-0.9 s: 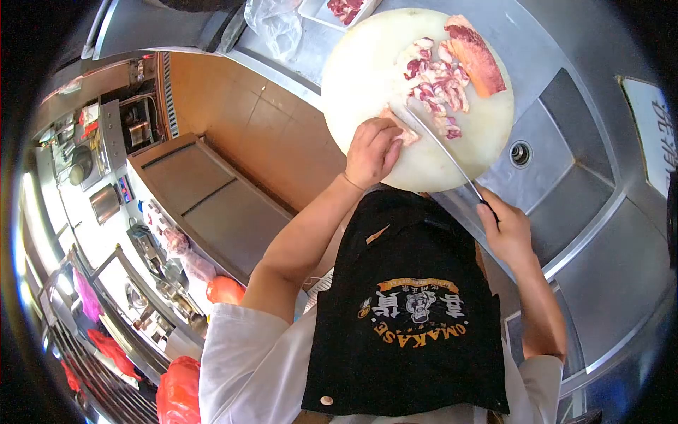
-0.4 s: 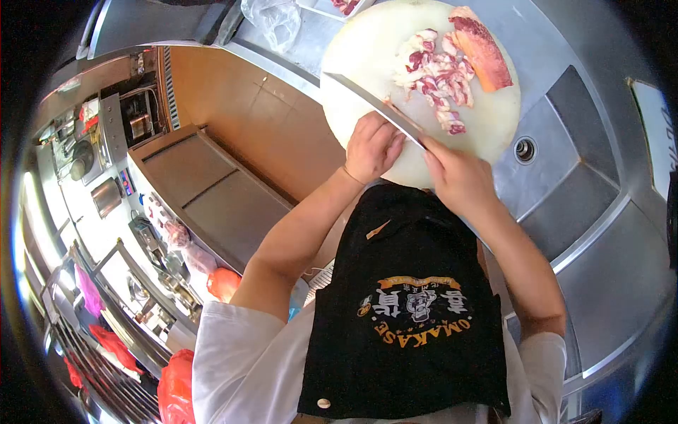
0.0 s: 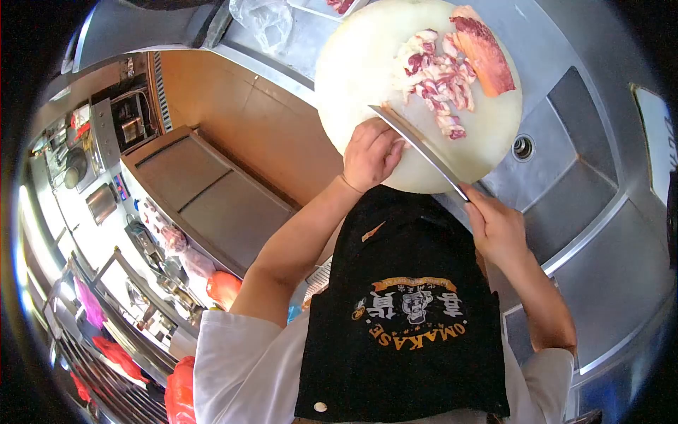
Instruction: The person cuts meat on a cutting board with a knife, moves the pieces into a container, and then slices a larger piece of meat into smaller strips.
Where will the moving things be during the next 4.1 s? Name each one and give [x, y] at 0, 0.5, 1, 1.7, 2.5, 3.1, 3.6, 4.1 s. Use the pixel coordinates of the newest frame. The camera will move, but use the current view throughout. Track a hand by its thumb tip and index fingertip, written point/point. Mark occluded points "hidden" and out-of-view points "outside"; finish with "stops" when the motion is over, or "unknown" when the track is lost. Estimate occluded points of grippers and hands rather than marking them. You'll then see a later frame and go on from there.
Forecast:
steel kitchen knife: [421, 148] [422, 149] [420, 117] [417, 149] [415, 154] [353, 94] [415, 154] [405, 139]
right hand: [467, 208]/[464, 186] [465, 202]/[459, 180] [443, 137]/[438, 115] [456, 198]/[453, 177] [459, 212]/[457, 191] [392, 121]/[390, 108] [460, 210]/[458, 188] [449, 191]/[448, 176]

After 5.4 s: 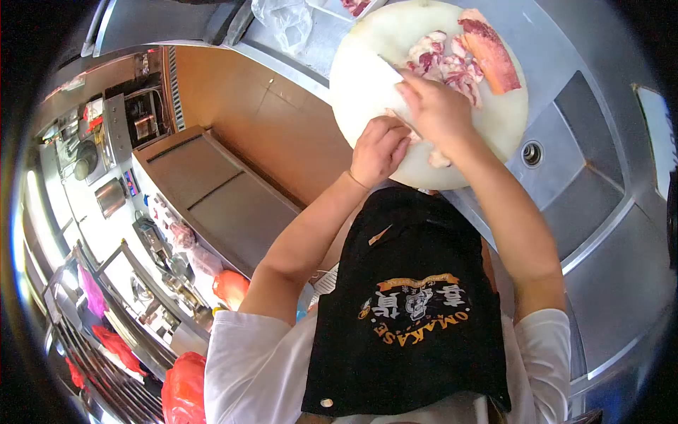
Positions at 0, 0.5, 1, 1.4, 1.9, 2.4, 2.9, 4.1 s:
steel kitchen knife: [379, 78] [406, 132] [361, 99] [411, 138] [385, 115] [394, 51] [389, 119] [365, 100]
right hand: [403, 88]/[404, 77] [446, 181]/[445, 161] [402, 128]/[402, 117] [459, 190]/[455, 169] [430, 160]/[426, 145] [431, 109]/[430, 94] [427, 162]/[426, 144] [407, 142]/[407, 128]

